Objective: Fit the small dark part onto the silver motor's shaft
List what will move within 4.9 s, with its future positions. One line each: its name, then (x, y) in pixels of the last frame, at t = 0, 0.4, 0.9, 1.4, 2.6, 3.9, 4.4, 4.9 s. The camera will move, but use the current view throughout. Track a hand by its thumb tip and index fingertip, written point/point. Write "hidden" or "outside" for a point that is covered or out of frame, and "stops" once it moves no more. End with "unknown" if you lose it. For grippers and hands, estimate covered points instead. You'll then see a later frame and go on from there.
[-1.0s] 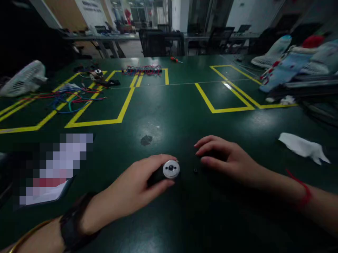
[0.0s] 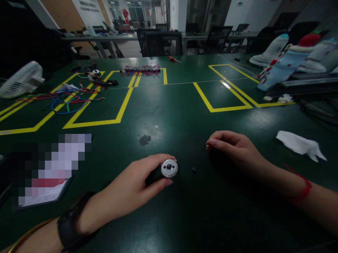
small dark metal gear: (194, 169) (193, 169) (169, 163) (170, 167) (170, 167) (192, 169) (169, 167) (169, 167)
right hand: (210, 141)/(209, 145) (199, 174)/(194, 167) (172, 168)/(168, 165) (188, 156)/(185, 155) (214, 137)/(211, 139) (198, 172)/(195, 170) (210, 146)/(208, 148) (208, 146)/(206, 147)

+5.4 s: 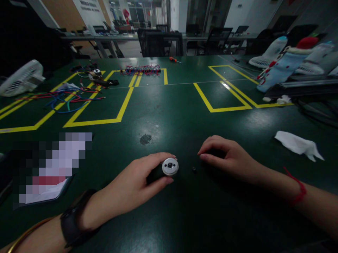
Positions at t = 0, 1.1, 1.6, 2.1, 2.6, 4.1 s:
right hand: (202, 159)/(200, 157) (188, 157)/(187, 160) (207, 140)/(207, 144) (206, 141)/(206, 144) (196, 162)/(191, 159) (210, 144)/(208, 146)

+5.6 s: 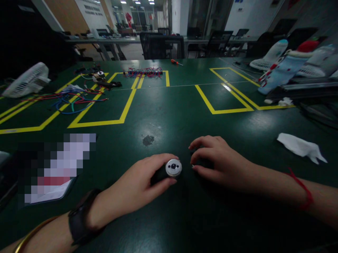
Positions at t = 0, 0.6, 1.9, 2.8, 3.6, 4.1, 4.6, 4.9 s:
small dark metal gear: (192, 166) (173, 166) (173, 166) (173, 166) (195, 170) stops
right hand: (196, 169)/(192, 167) (185, 166)/(182, 165) (215, 140)/(215, 142) (186, 166)/(179, 162) (200, 174)/(196, 171) (215, 136)/(214, 135) (215, 135)/(214, 134) (207, 146)/(206, 146)

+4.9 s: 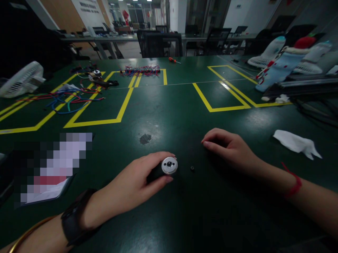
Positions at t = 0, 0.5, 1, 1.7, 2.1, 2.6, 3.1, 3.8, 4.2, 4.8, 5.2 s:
small dark metal gear: (192, 168) (192, 168) (170, 163) (170, 164) (170, 164) (170, 164) (170, 164) (169, 162) (191, 167) stops
right hand: (204, 144)/(204, 144) (200, 172)/(191, 166) (173, 167)/(170, 163) (205, 142)/(202, 138) (207, 143)/(203, 141) (206, 144)/(202, 139) (204, 145)/(199, 140) (176, 159)/(173, 157) (197, 169)/(193, 169) (210, 137)/(206, 139) (210, 138)/(206, 139)

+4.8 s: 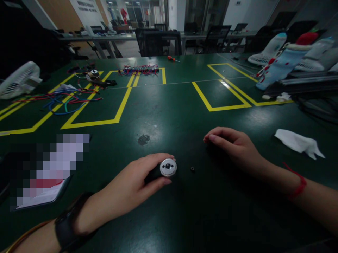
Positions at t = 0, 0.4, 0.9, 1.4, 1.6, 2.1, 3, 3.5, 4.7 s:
small dark metal gear: (192, 169) (192, 169) (192, 169) (192, 169) (182, 160) (168, 165) stops
right hand: (210, 137)/(206, 139) (210, 138)/(206, 139) (209, 141)/(204, 141) (199, 174)/(192, 167) (188, 165)/(181, 162) (177, 171)/(170, 167) (207, 143)/(204, 148) (204, 146)/(202, 150) (205, 149)/(202, 152)

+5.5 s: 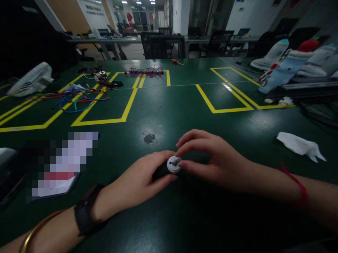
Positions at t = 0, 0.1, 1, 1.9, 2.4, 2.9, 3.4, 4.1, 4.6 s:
small dark metal gear: (175, 162) (172, 161) (197, 166) (197, 166) (197, 166) (186, 158) (176, 161) stops
right hand: (182, 165)/(176, 160) (176, 166)/(173, 165) (210, 143)/(205, 142) (213, 141)/(209, 140) (204, 174)/(197, 163) (191, 162)/(189, 158) (179, 165)/(178, 162) (200, 156)/(194, 153) (205, 141)/(202, 144)

